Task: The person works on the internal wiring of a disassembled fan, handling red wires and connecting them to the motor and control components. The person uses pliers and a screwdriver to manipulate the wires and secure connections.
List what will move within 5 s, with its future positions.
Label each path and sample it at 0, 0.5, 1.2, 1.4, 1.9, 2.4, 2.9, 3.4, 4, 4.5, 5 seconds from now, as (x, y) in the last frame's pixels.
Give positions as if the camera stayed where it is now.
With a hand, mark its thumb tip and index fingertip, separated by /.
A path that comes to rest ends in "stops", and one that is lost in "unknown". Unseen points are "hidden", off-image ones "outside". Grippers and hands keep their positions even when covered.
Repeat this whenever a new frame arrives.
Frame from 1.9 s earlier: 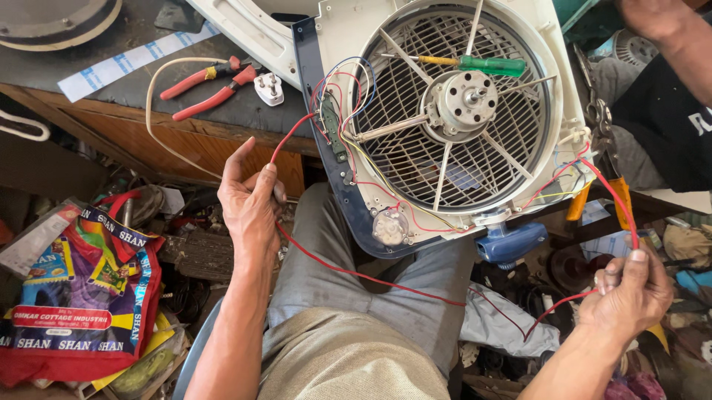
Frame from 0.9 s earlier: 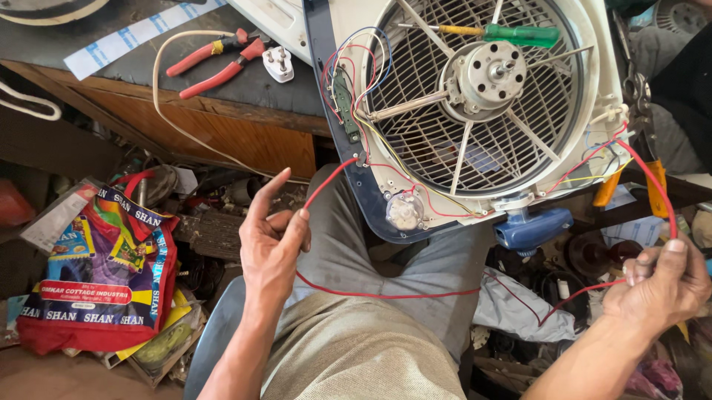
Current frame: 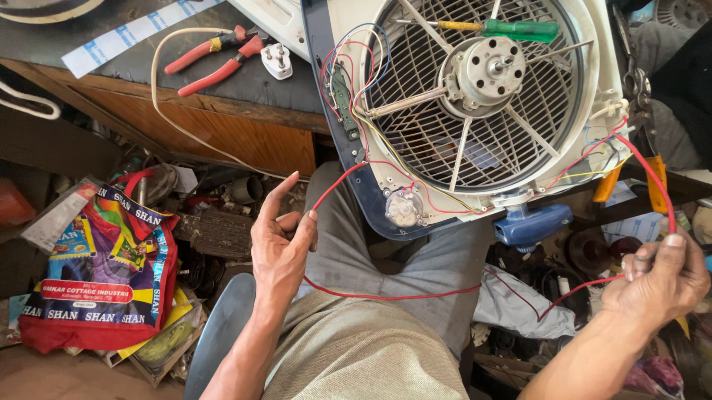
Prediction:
long red test wire: (441, 294) (441, 295) (440, 294) (441, 291) (441, 284) (441, 264) (442, 270) (500, 282) (505, 282) stops
left hand: (316, 214)/(295, 175) (316, 213)/(296, 175) (304, 215)/(286, 178) (286, 212)/(286, 190) (293, 210)/(304, 205) (412, 266)/(429, 256) (399, 262)/(415, 247) (340, 164)/(335, 142) stops
right hand: (673, 241)/(662, 242) (670, 239)/(660, 236) (672, 238)/(659, 238) (673, 241)/(661, 240) (671, 299)/(683, 280) (400, 271)/(460, 243) (418, 261)/(483, 231) (472, 264)/(560, 252) (478, 264)/(561, 252) (479, 266)/(559, 252) (476, 267)/(555, 251)

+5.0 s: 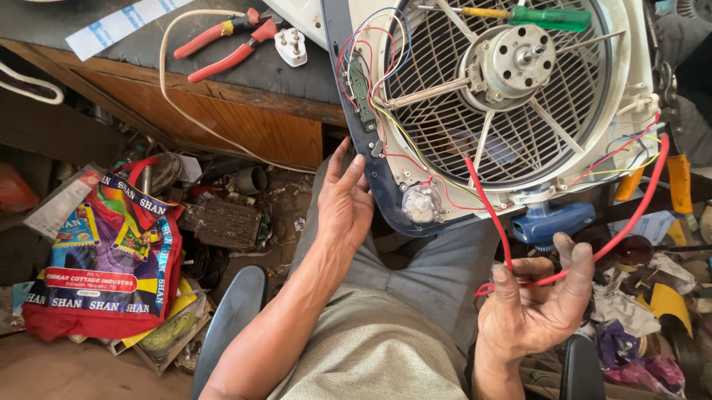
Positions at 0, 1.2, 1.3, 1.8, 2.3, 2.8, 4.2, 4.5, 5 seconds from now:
long red test wire: (527, 284) (526, 283) (526, 284) (525, 284) (525, 284) (526, 284) (512, 280) (462, 275) (435, 279)
left hand: (358, 160)/(349, 139) (355, 159)/(346, 138) (356, 158)/(347, 137) (355, 159)/(353, 137) (354, 157)/(348, 138) (355, 159)/(345, 137) (336, 195)/(325, 171) (392, 279)/(398, 234) (380, 262)/(403, 254)
right hand: (496, 267)/(580, 254) (493, 265)/(575, 251) (493, 264)/(575, 251) (492, 264)/(573, 248) (491, 266)/(571, 249) (490, 266)/(569, 249) (475, 266)/(548, 244) (424, 269)/(482, 237) (421, 284)/(461, 251)

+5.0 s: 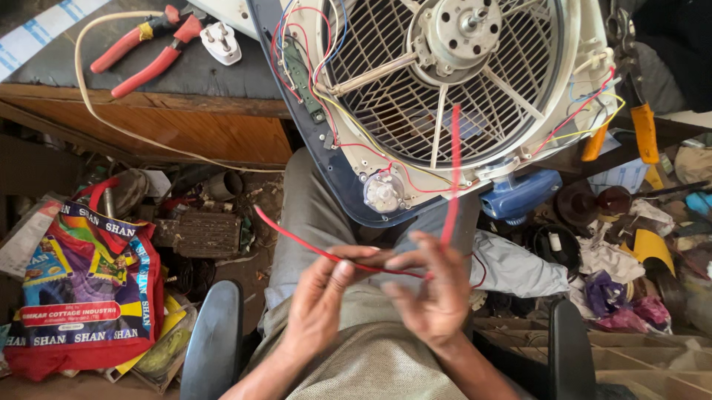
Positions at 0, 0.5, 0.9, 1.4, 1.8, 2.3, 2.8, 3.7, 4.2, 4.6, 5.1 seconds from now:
long red test wire: (406, 273) (440, 266) (444, 268) (445, 261) (454, 257) (470, 247) (472, 246) (443, 248) (429, 253) stops
left hand: (348, 265)/(372, 252) (290, 245)/(314, 233) (283, 240)/(308, 231) (276, 225)/(295, 216) (269, 218)/(288, 211) (221, 177)/(244, 171) (222, 170)/(248, 169) (224, 168)/(246, 161) (225, 158)/(248, 153) (234, 160)/(254, 156) (245, 158)/(258, 152)
right hand: (394, 280)/(428, 242) (646, 265)/(674, 245) outside/(711, 263) outside outside (688, 196)/(692, 186) (678, 193)/(682, 183) (668, 181)/(666, 174) (658, 183)/(664, 173) (660, 182)/(659, 174) (655, 191)/(641, 209)

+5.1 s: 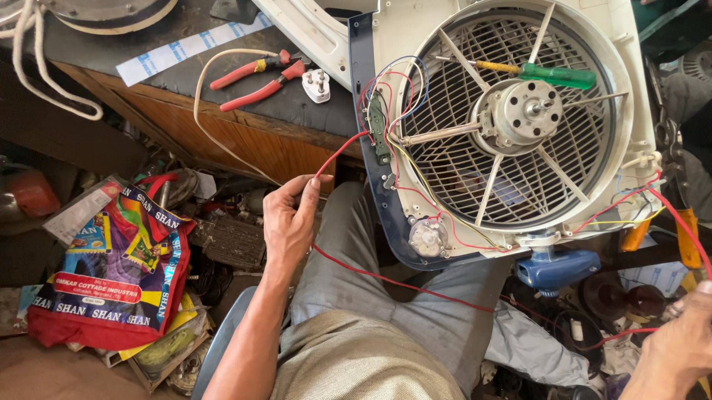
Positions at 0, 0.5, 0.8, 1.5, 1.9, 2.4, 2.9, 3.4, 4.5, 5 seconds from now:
long red test wire: (456, 301) (456, 302) (456, 302) (458, 303) (460, 304) (456, 300) (456, 300) (459, 301) (433, 296) (433, 298)
left hand: (316, 178)/(326, 175) (319, 177)/(322, 172) (321, 177)/(325, 173) (328, 177)/(331, 173) (321, 171)/(325, 166) (318, 161)/(323, 158) (319, 161)/(324, 157) (323, 161)/(328, 158) (317, 165)/(322, 161) (317, 164)/(320, 159)
right hand: (697, 297)/(679, 312) (703, 292)/(675, 310) (696, 295)/(675, 312) (690, 295)/(674, 301) (699, 288)/(696, 281) (691, 298)/(673, 309) (695, 290)/(680, 293) (706, 282)/(711, 271) (704, 285)/(687, 298) (697, 287)/(687, 287)

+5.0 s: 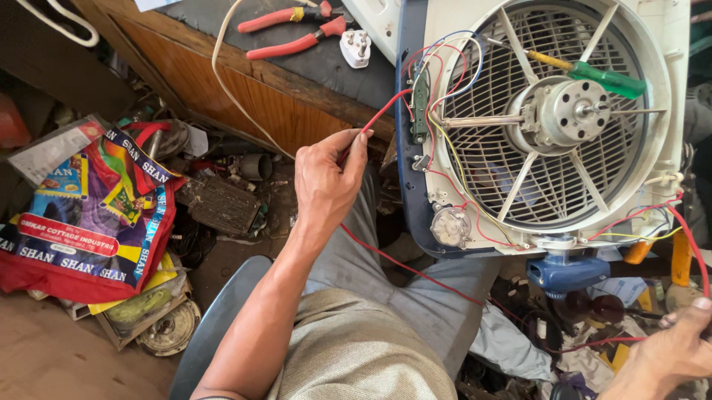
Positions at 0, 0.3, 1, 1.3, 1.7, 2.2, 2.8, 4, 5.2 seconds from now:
long red test wire: (449, 289) (453, 288) (455, 289) (456, 291) (461, 292) (468, 290) (472, 291) (488, 291) (494, 292)
left hand: (363, 135)/(365, 131) (362, 134)/(363, 131) (361, 134)/(364, 129) (360, 131)/(364, 126) (363, 131)/(366, 128) (366, 129)/(369, 126) (367, 130)/(370, 126) (367, 123)/(371, 121) (368, 120)/(374, 119)
right hand: (697, 308)/(686, 307) (697, 312)/(694, 305) (703, 304)/(702, 294) (705, 307)/(711, 294) (709, 309)/outside (705, 310)/(711, 297) (701, 304)/(704, 300) (699, 315)/(707, 306) (705, 314)/outside

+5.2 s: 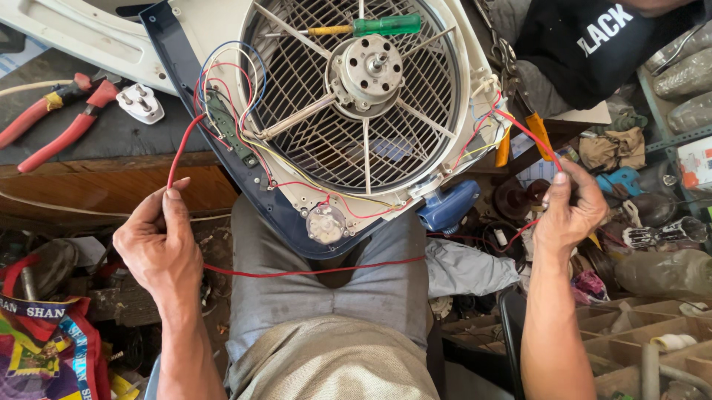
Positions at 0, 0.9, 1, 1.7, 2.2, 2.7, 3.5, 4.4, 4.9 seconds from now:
left hand: (170, 187)/(180, 179) (170, 189)/(180, 181) (170, 187)/(181, 180) (173, 191)/(183, 183) (177, 195)/(183, 186) (176, 193)/(183, 185) (176, 200)/(181, 192) (181, 211)/(186, 204) (182, 210)/(186, 203)

